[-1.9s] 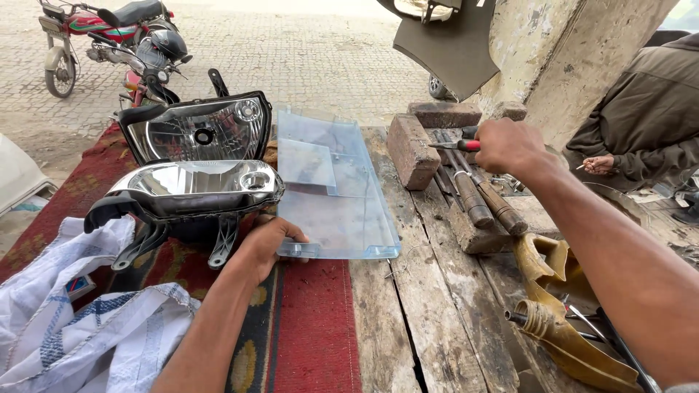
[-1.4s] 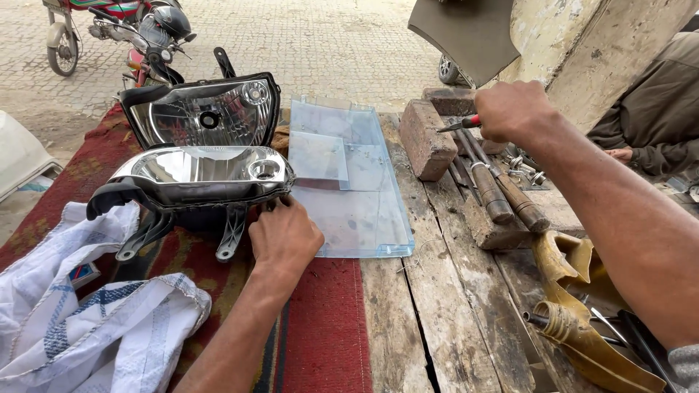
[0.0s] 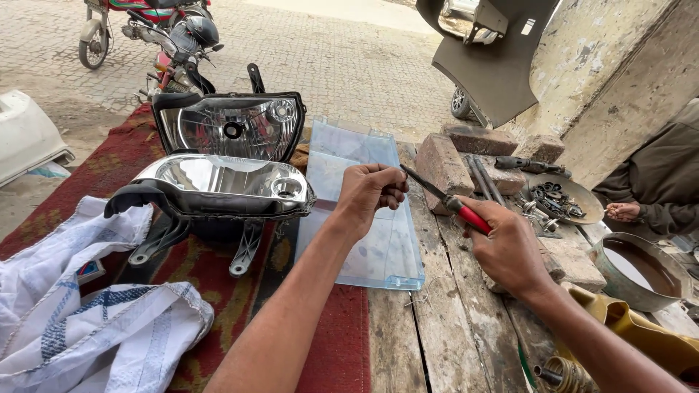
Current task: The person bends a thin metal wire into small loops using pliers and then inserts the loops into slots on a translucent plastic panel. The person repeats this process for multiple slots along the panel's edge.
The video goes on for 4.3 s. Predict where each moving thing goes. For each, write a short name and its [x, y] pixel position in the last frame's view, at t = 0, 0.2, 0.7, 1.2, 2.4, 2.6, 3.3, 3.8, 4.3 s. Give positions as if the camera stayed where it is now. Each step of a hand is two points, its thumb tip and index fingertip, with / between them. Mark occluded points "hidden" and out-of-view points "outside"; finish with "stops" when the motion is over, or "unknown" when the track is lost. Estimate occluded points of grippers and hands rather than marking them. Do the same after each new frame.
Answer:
red-handled needle-nose pliers: [454, 205] [450, 213] [447, 211] [450, 214] [444, 205] [448, 213] [432, 225] stops
small thin metal wire loop: [402, 167] [406, 167] [409, 165] [410, 171] [411, 181] [409, 180] [399, 175] stops
right hand: [469, 227]/[455, 199] [442, 231]/[446, 231] [438, 231]/[446, 236] [446, 233]/[446, 231] [459, 228]/[464, 216] [444, 228]/[453, 204] [424, 243]/[431, 245] [414, 240]/[418, 255] [418, 238]/[421, 252]

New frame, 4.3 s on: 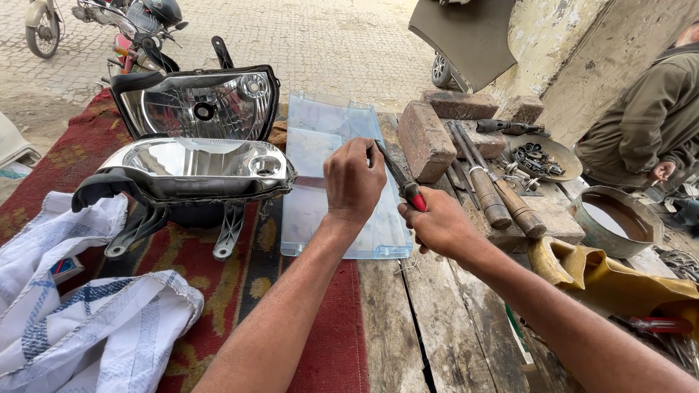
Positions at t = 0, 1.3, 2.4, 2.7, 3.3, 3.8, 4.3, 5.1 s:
translucent blue-edged plastic panel: [336, 175] [336, 175] [454, 108] [431, 132] [378, 180] [397, 188] [381, 171] [382, 173]
red-handled needle-nose pliers: [410, 191] [397, 162] [544, 81] [522, 102] [460, 149] [477, 161] [425, 211] [387, 247]
small thin metal wire loop: [376, 142] hidden hidden hidden hidden hidden hidden [341, 258]
left hand: [372, 147]/[373, 149] [336, 108]/[349, 98] [390, 175]/[325, 120] [365, 222]/[340, 162] [341, 254]/[313, 202] [342, 261]/[322, 208] stops
right hand: [401, 207]/[405, 220] [387, 185]/[400, 185] [499, 99]/[513, 86] [483, 114]/[494, 104] [450, 161]/[459, 153] [447, 159]/[470, 170] [430, 223]/[432, 214] [418, 242]/[412, 234]

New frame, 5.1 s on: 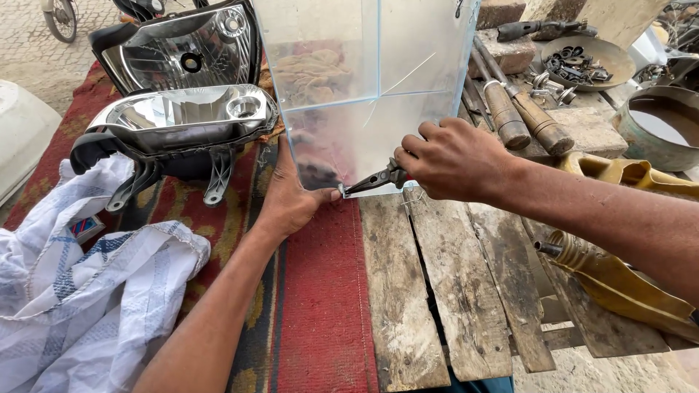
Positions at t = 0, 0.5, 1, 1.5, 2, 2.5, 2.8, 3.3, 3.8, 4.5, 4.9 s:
translucent blue-edged plastic panel: [366, 85] [367, 87] [370, 86] [366, 51] [354, 18] [357, 22] [363, 38] [367, 47] [372, 50] [369, 61] [370, 60]
red-handled needle-nose pliers: [391, 176] [389, 174] [390, 174] [499, 78] [529, 18] [513, 33] [513, 38] stops
left hand: [347, 195]/[316, 141] [348, 195]/[318, 145] [346, 195]/[316, 141] [342, 194]/[301, 130] [344, 194]/[301, 128] [342, 194]/[312, 144] [343, 193]/[309, 137] [346, 197]/[319, 155] stops
right hand: [425, 166]/[418, 159] [425, 164]/[414, 155] [426, 164]/[415, 157] [510, 80]/[501, 74] [545, 33]/[550, 25] [516, 42]/[530, 40] [515, 47]/[530, 44] [513, 45]/[529, 36] [515, 48]/[531, 37] [491, 60]/[530, 43] [502, 55]/[530, 40]

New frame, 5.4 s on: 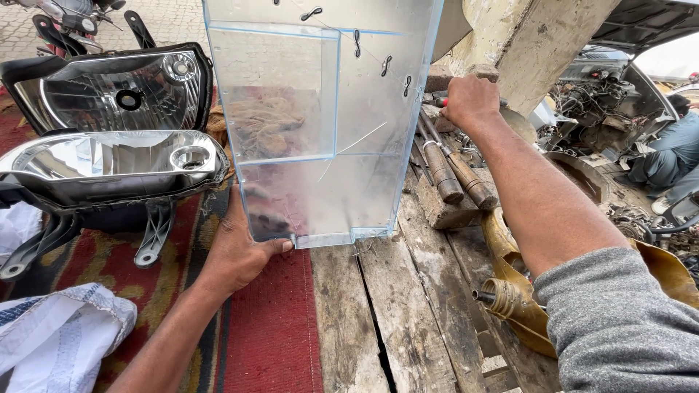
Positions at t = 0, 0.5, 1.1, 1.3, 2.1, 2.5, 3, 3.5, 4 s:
translucent blue-edged plastic panel: [321, 109] [317, 97] [321, 90] stops
left hand: [292, 243]/[270, 201] [293, 246]/[267, 203] [288, 243]/[231, 173] [291, 242]/[249, 177] [290, 241]/[265, 200] stops
right hand: [444, 110]/[456, 103] [452, 102]/[452, 104] [445, 101]/[457, 104] [447, 99]/[456, 104] [448, 101]/[454, 103] stops

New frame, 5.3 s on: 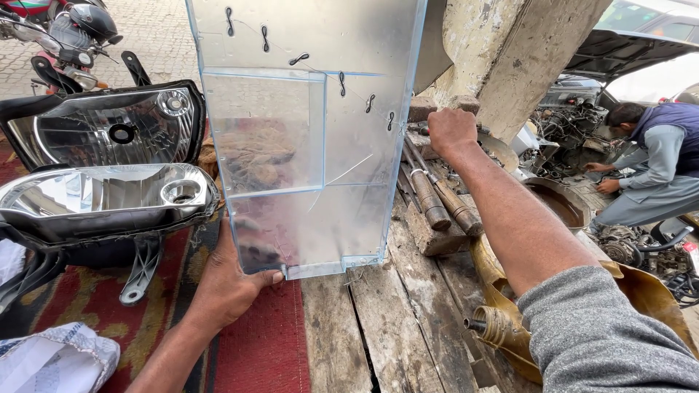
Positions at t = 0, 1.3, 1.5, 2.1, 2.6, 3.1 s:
red-handled needle-nose pliers: [423, 129] [429, 143] [430, 133] [424, 128] stops
right hand: [440, 133]/[441, 136] [428, 139]/[431, 151] [433, 142]/[443, 144] [432, 134]/[446, 139] [441, 127]/[439, 130] [440, 128]/[443, 134]

